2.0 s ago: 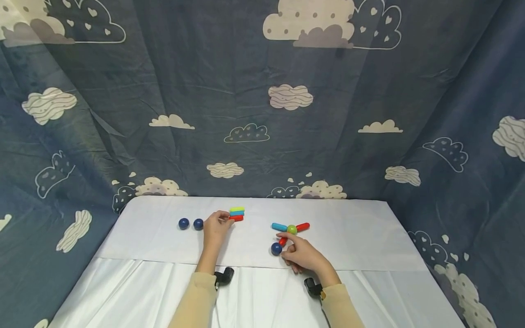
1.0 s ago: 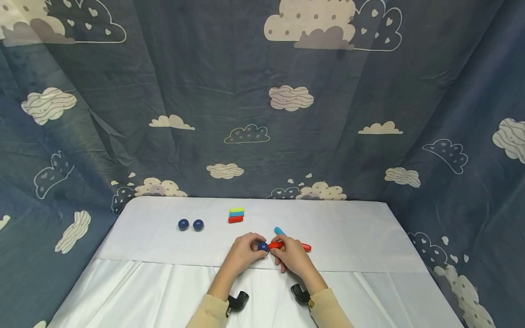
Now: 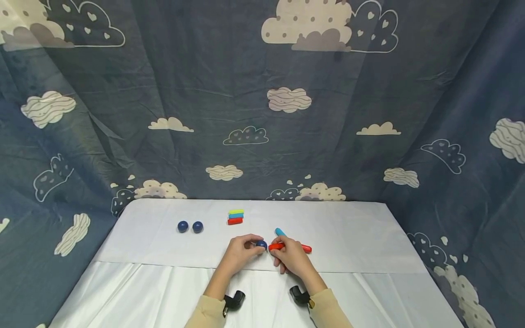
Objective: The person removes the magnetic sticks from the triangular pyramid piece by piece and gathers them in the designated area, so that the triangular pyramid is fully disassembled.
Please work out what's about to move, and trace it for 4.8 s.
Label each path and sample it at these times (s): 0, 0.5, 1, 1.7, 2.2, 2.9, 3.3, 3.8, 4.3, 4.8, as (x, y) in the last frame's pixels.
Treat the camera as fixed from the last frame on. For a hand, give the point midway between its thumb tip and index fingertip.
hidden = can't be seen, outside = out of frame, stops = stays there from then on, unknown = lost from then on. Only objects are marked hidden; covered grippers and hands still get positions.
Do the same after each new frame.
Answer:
dark blue magnetic ball: (262, 246) (241, 223) (185, 210) (168, 225) stops
light blue magnetic stick: (280, 232) (280, 232) (280, 232) (280, 232) (280, 232) (278, 233) (272, 236) (262, 243) (257, 245) (263, 251)
red magnetic stick: (306, 248) (306, 248) (305, 248) (305, 248) (305, 247) (305, 247) (300, 247) (288, 246) (281, 239) (275, 230)
red magnetic stick: (276, 247) (275, 247) (275, 247) (275, 247) (276, 247) (275, 246) (271, 251) (265, 259) (268, 259) (279, 262)
left hand: (272, 242) (251, 220) (195, 207) (176, 222) (176, 223) (186, 202) (241, 218) (265, 239) (266, 244) (271, 251)
right hand: (278, 247) (277, 247) (277, 247) (277, 247) (277, 247) (277, 248) (273, 254) (268, 262) (270, 256) (279, 242)

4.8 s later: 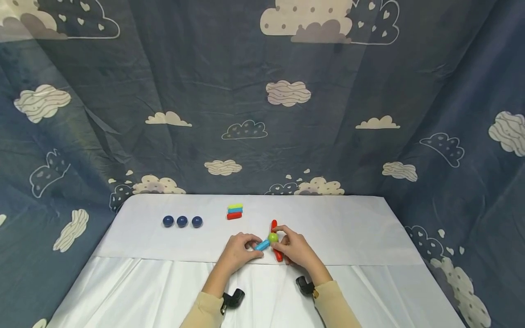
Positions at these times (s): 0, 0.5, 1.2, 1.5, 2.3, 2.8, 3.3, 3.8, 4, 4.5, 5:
light blue magnetic stick: (262, 245) (262, 246) (261, 246) (256, 240) (238, 214) (236, 216) (236, 219) stops
left hand: (271, 246) (270, 245) (269, 244) (264, 239) (243, 214) (240, 215) (240, 217) (240, 217) (245, 220) (261, 231) (265, 233)

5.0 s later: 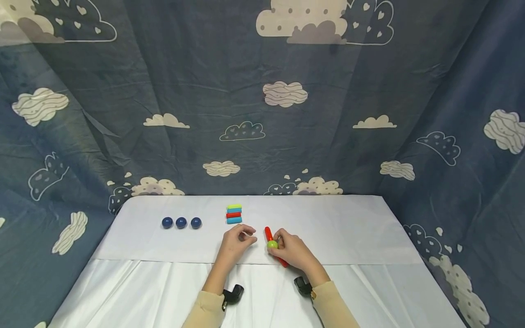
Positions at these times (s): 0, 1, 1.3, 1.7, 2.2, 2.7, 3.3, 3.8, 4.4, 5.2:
red magnetic stick: (268, 233) (256, 241) (257, 243) (258, 244) (260, 244) (251, 234) (234, 227) stops
red magnetic stick: (283, 261) (278, 248) (280, 245) (281, 243) (282, 243) (281, 243) (282, 243) (282, 243) (282, 244) (276, 244)
left hand: (263, 233) (265, 238) (266, 240) (266, 243) (267, 244) (259, 233) (239, 225) (239, 223) (256, 231) (274, 243)

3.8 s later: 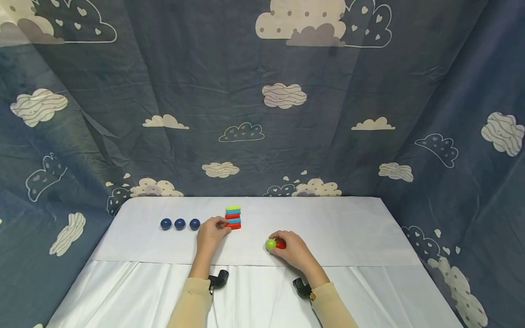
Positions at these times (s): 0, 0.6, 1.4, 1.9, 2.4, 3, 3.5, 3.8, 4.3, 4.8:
red magnetic stick: (281, 244) (281, 245) (275, 246) (272, 243) stops
lime green magnetic ball: (271, 244) (271, 244) (263, 244) (258, 241) (255, 240) (245, 232) (193, 219) (170, 226) (171, 233) (172, 232)
left hand: (238, 225) (255, 232) (273, 244) (268, 240) (266, 238) (254, 231) (203, 218) (179, 223) (179, 232) (179, 228)

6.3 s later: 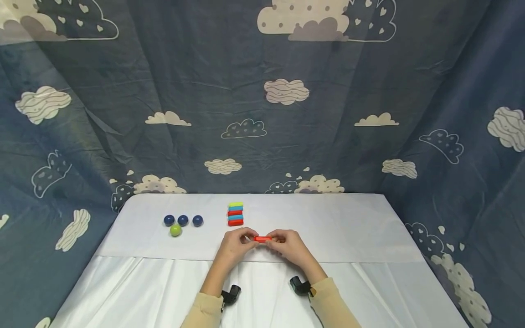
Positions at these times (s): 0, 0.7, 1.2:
red magnetic stick: (262, 239) (243, 224) (237, 226)
left hand: (266, 239) (246, 223) (238, 223)
right hand: (273, 240) (257, 223) (250, 225)

